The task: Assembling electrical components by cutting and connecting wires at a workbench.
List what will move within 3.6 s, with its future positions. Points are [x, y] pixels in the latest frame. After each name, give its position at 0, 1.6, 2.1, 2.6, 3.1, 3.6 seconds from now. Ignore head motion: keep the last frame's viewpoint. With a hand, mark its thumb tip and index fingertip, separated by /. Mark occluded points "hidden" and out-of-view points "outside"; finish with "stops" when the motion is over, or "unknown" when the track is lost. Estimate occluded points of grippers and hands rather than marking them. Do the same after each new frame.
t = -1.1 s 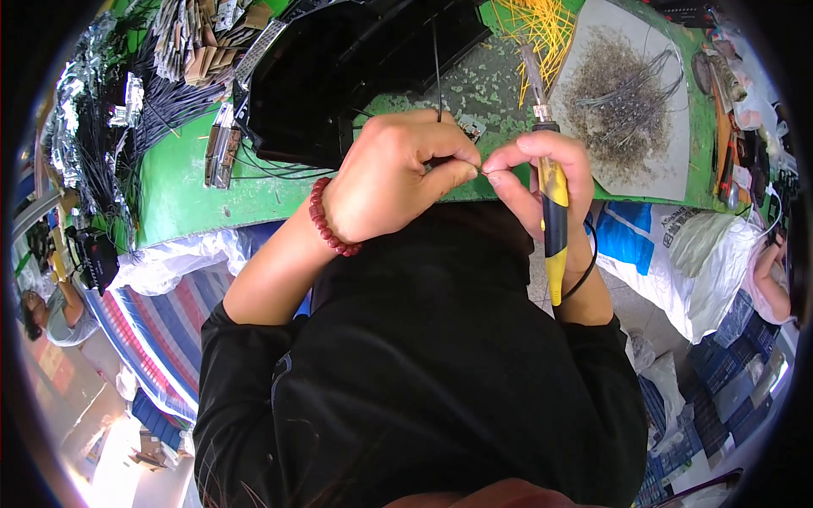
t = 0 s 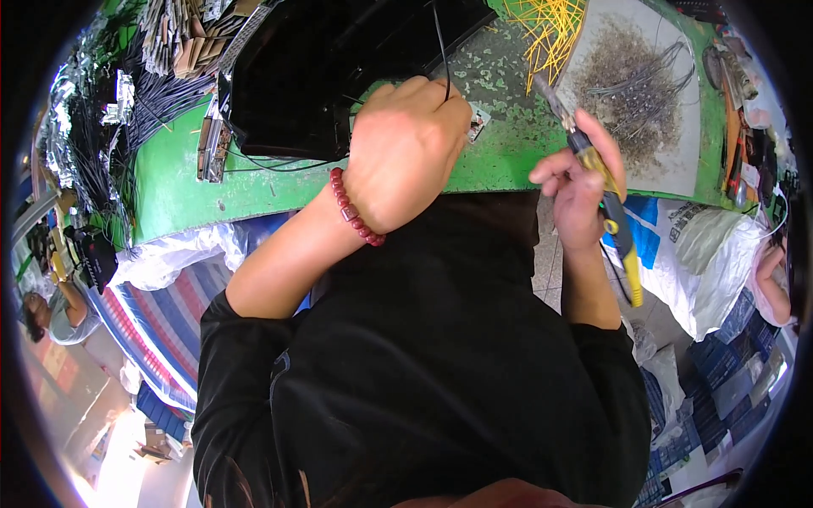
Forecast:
yellow and black soldering iron: [602, 184] [584, 203] [594, 185] [525, 164] [585, 139] [682, 170]
black plastic housing: [337, 66] [337, 66] [337, 66] [337, 66] [337, 66] [432, 15]
black wire: [447, 74] [461, 69] [463, 71] [416, 56] [384, 35] [520, 82]
small circuit board: [476, 122] [476, 122] [476, 122] [476, 135] [461, 92] [627, 104]
left hand: [456, 128]/[454, 126] [457, 124]/[457, 121] [458, 125]/[458, 122] [461, 125]/[457, 118] [393, 110]/[426, 70] [313, 84]/[354, 44]
right hand: [593, 175]/[572, 111] [545, 188]/[554, 166] [572, 167]/[576, 133] [481, 141]/[489, 126] [474, 105]/[538, 38] [637, 113]/[692, 100]

